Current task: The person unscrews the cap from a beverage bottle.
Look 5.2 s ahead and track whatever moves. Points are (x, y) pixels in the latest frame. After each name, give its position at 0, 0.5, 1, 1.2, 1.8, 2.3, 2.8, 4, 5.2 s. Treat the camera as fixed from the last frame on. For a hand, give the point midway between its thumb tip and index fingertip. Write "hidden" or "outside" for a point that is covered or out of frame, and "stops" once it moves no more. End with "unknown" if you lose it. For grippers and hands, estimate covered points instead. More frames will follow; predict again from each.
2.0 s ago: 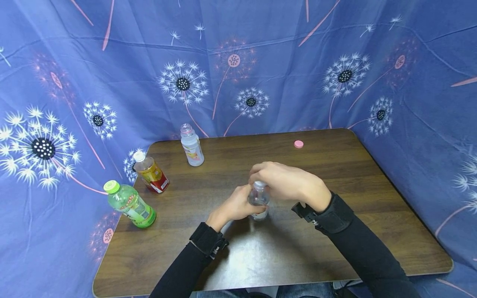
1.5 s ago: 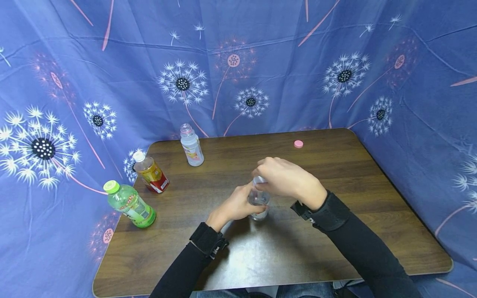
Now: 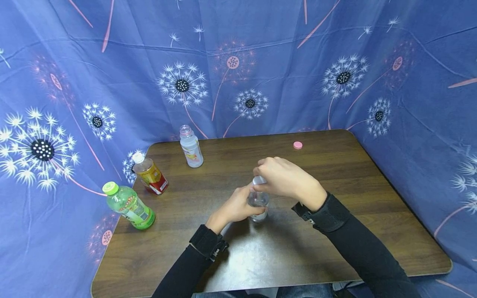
clear bottle with red fruit label: (258, 204) (258, 203) (258, 203) (258, 203) (257, 202) (238, 193) (205, 184) (163, 185) (162, 186)
white bottle cap: (259, 180) (260, 184) (260, 182) (260, 182) (259, 181) (237, 170) (196, 165) (149, 164) (148, 166)
left hand: (268, 198) (268, 202) (267, 203) (267, 203) (265, 198) (242, 186) (205, 178) (153, 177) (150, 178)
right hand: (260, 188) (260, 192) (260, 190) (260, 188) (256, 187) (263, 181) (273, 183) (286, 188) (299, 188)

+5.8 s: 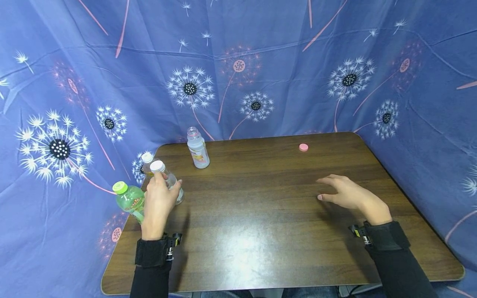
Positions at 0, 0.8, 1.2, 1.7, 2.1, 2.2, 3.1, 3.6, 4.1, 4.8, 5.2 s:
pale frosted bottle: (198, 149) (198, 149) (198, 149) (200, 148) (201, 149) (201, 149) (202, 149) (206, 151) (216, 153) (235, 168) (249, 186)
left hand: (171, 181) (207, 161) (201, 150) (195, 141) (194, 136) (194, 136) (196, 140) (203, 142) (216, 145) (238, 158) (254, 180)
right hand: (321, 190) (333, 196) (334, 199) (335, 202) (336, 202) (337, 202) (337, 204) (334, 202) (329, 202) (325, 199) (320, 197)

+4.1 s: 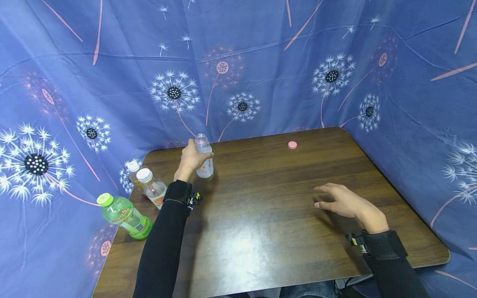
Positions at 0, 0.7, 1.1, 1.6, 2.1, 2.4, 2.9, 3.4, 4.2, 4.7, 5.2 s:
pale frosted bottle: (203, 156) (223, 171) (238, 188) (253, 203) stops
left hand: (204, 148) (226, 161) (243, 181) (259, 197) (263, 205) stops
right hand: (318, 198) (314, 196) (309, 194) (307, 193) (301, 187) (298, 173) (293, 152) (291, 148) (288, 149) (291, 149) (292, 147)

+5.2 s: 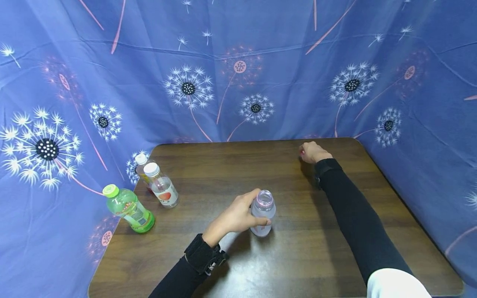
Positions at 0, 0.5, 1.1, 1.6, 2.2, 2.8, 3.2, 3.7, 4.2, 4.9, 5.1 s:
pink bottle cap: (302, 150) (304, 153) (308, 160) (290, 175) (266, 195) stops
right hand: (304, 154) (306, 155) (307, 163) (290, 178) (265, 197) (262, 204) (263, 205) (262, 204) (265, 208) stops

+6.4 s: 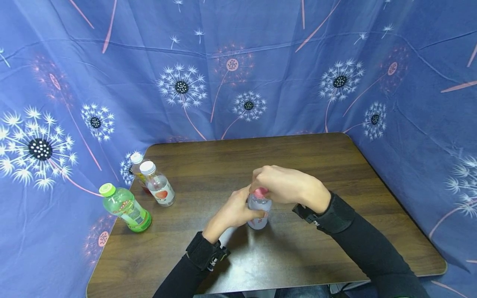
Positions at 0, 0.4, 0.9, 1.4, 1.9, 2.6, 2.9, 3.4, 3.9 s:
pale frosted bottle: (259, 209) (259, 209) (258, 209) (258, 206) (235, 180) (201, 163) (193, 158) (179, 153) (179, 157)
pink bottle cap: (260, 192) (259, 192) (259, 192) (261, 187) (234, 162) (197, 144) (187, 140) (170, 134) (170, 138)
left hand: (267, 204) (267, 204) (266, 204) (266, 201) (242, 172) (203, 155) (192, 150) (177, 144) (175, 149)
right hand: (261, 201) (260, 199) (259, 197) (259, 189) (284, 187) (312, 187) (322, 190) (331, 194) (332, 196)

